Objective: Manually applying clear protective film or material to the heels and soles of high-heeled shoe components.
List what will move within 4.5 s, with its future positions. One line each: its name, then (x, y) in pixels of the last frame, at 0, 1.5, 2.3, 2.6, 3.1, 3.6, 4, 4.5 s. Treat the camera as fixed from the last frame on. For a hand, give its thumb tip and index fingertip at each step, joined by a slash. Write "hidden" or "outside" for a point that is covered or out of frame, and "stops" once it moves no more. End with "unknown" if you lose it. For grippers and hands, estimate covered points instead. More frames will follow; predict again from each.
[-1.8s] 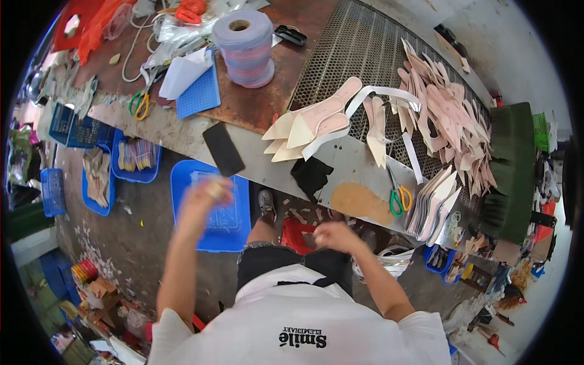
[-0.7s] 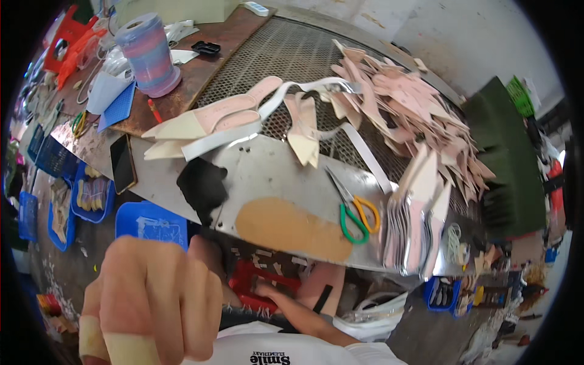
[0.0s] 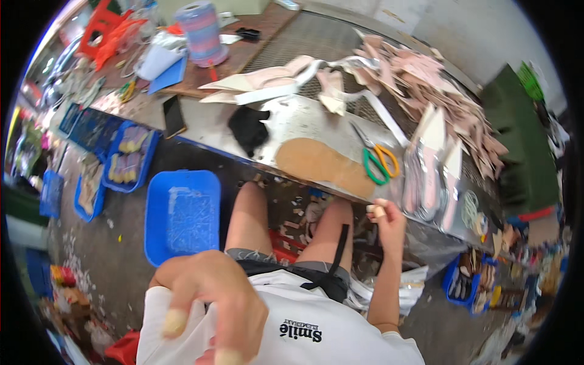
black fingerless glove: (248, 128) (284, 157) (269, 154) (265, 158) (270, 147) (275, 140) (269, 137) (267, 140)
left hand: (167, 356)/outside (229, 134)/(235, 129) (231, 152)/(228, 147) (222, 161)/(218, 161) (234, 144)/(228, 137) (250, 149)/(254, 155) (240, 111)/(265, 104) (270, 124)/(283, 104)
right hand: (373, 210)/(369, 204) (275, 137)/(273, 130) (252, 151)/(258, 145) (260, 152)/(262, 146) (259, 145)/(262, 139) (251, 148)/(254, 141) (245, 174)/(245, 168) (253, 179)/(257, 173)

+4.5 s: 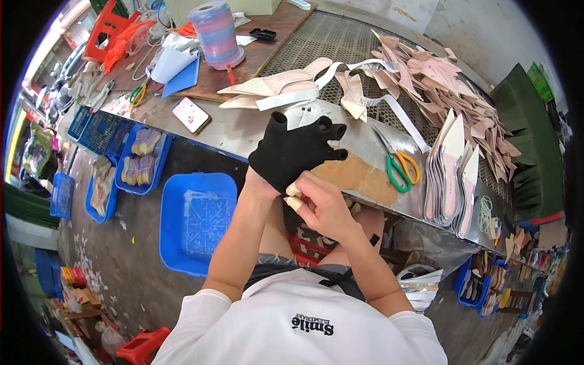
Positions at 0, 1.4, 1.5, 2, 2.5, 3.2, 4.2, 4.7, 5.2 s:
long silver strip with white backing: (332, 70) (332, 70) (332, 70) (332, 70) (332, 70) (332, 70) (363, 57) (460, 50) (366, 181)
large stack of silver-edged insoles: (443, 171) (443, 171) (443, 171) (446, 171) (466, 180) stops
small stack of silver-edged insoles: (467, 189) (467, 189) (467, 189) (477, 178) (483, 184) (477, 186) stops
left hand: (305, 142)/(318, 122) (400, 154)/(402, 156) (421, 163)/(420, 163) (466, 178)/(458, 172) (484, 192)/(475, 183) (327, 60)/(322, 59) (354, 55)/(350, 54) (411, 64)/(408, 33) (231, 117)/(234, 97)
right hand: (291, 200)/(296, 195) (392, 199)/(394, 190) (461, 202)/(466, 194) (475, 200)/(488, 192) (481, 200)/(489, 192) (382, 227)/(387, 222) (380, 87)/(383, 85) (517, 74)/(505, 58) (515, 291)/(522, 280)

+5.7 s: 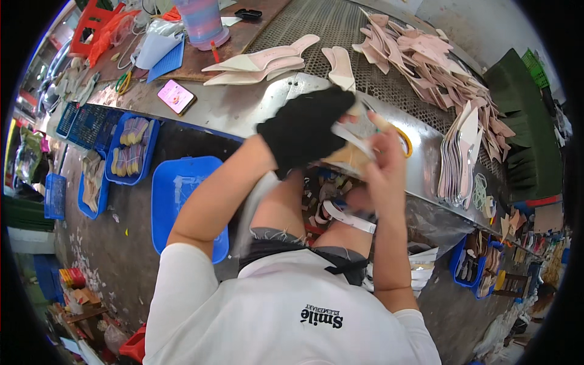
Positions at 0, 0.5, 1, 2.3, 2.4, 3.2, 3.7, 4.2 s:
green and yellow scissors: (403, 141) (403, 141) (403, 141) (382, 159) (382, 159) (394, 159) (408, 155) (414, 150)
long silver strip with white backing: (352, 139) (317, 135) (336, 156) (333, 151) (334, 151) (320, 144) (306, 139) (242, 175)
left hand: (334, 139)/(349, 111) (230, 103)/(230, 96) (337, 140)/(340, 127) (341, 127)/(342, 124) (341, 127)/(342, 124) (319, 104)/(322, 104) (188, 77)/(194, 73) (71, 157)/(72, 154)
right hand: (363, 164)/(372, 125) (402, 181)/(398, 183) (364, 160)/(362, 138) (385, 162)/(399, 145) (385, 161)/(399, 145) (393, 165)/(410, 149) (414, 158)/(421, 147) (427, 159)/(429, 147)

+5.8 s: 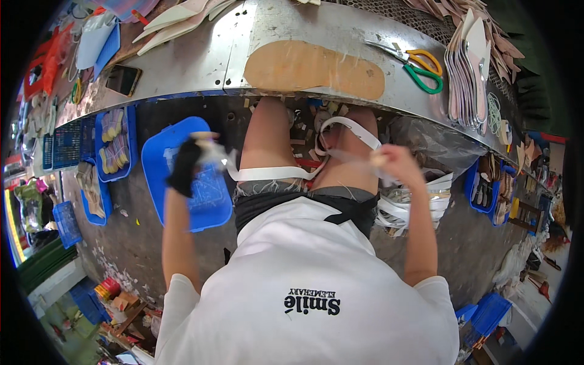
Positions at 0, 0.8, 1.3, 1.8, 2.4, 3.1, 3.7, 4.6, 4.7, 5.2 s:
long silver strip with white backing: (278, 172) (343, 141) (313, 136) (319, 121) (226, 121) (133, 18) (79, 149) (347, 58) (369, 62) (328, 37)
pink insole with cream toe: (178, 13) (178, 13) (178, 13) (178, 13) (178, 13) (178, 13) (178, 13) (178, 13) (178, 13) outside
left hand: (202, 148)/(209, 139) (225, 154)/(227, 142) (188, 146)/(184, 133) (120, 143)/(120, 128) (207, 43)/outside unknown
right hand: (376, 164)/(373, 158) (452, 153)/(451, 153) (438, 154)/(442, 146) (441, 146)/(442, 148) (379, 160)/(374, 142) (180, 94)/(167, 42) (428, 328)/(425, 320) (362, 1)/outside outside outside

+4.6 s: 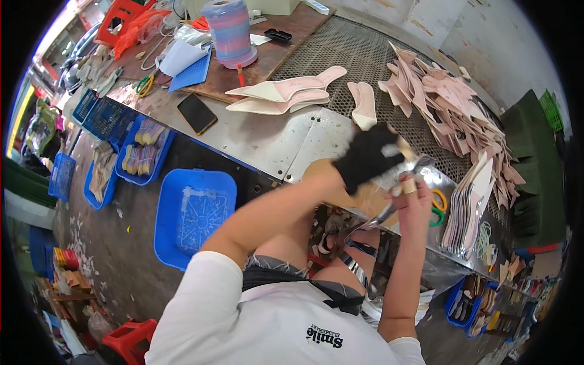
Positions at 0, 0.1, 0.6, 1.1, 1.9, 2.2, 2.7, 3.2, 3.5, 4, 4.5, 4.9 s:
long silver strip with white backing: (388, 210) (397, 209) (377, 178) (404, 189) (383, 227) (368, 231) (358, 255) (370, 256) (375, 257) (385, 229) (381, 196) (374, 194)
pink insole with cream toe: (290, 86) (290, 86) (295, 76) (351, 89) (348, 162) (362, 161) (430, 98) (394, 162) (373, 183) (361, 174) (350, 166) (348, 166)
pink insole with cream toe: hidden hidden hidden (309, 86) (321, 136) (318, 116) (342, 103) stops
small bunch of pink and cream insoles: (278, 103) (278, 103) (278, 103) (278, 103) (278, 103) (301, 129) (326, 103) stops
left hand: (397, 158)/(395, 138) (343, 106)/(337, 89) (304, 79)/(295, 68) (327, 96)/(343, 75) (300, 175)/(293, 172) (296, 139)/(294, 134) (302, 95)/(294, 91) (371, 158)/(372, 158) (356, 132)/(356, 124) (341, 166)/(345, 154) (338, 160)/(343, 152) (337, 159)/(341, 151)
right hand: (407, 182)/(402, 175) (422, 163)/(418, 159) (378, 114)/(372, 119) (426, 124)/(417, 127) (378, 167)/(383, 152) (334, 152)/(348, 138) (426, 129)/(434, 121) (410, 211)/(421, 193) (397, 215)/(409, 196) (415, 187)/(414, 174) (384, 163)/(387, 145) (373, 161)/(371, 161)

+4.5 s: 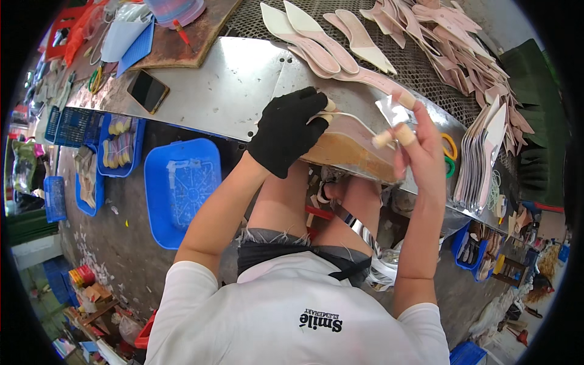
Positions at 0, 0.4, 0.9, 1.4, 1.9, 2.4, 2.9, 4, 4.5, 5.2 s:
long silver strip with white backing: (394, 173) (384, 171) (368, 175) (367, 175) (366, 131) (368, 126) (404, 143) (404, 210) (441, 229) (423, 160)
pink insole with cream toe: (342, 126) (340, 125) (329, 127) (334, 124) (345, 129) (351, 130) (384, 145) (368, 205) (389, 249) (390, 197)
left hand: (323, 119)/(329, 107) (321, 117)/(327, 104) (320, 126)/(323, 107) (329, 116)/(328, 103) (338, 119)/(350, 107) (342, 121)/(358, 113) (384, 139)/(392, 130) (358, 214)/(359, 195) (400, 267)/(373, 254) (408, 157)/(400, 165)
right hand: (398, 123)/(398, 92) (379, 119)/(375, 117) (354, 121)/(354, 117) (353, 115)/(353, 109) (361, 122)/(359, 116) (381, 138)/(381, 130) (415, 147)/(414, 144) (431, 213)/(426, 216) (479, 222)/(471, 226) (409, 208)/(411, 207)

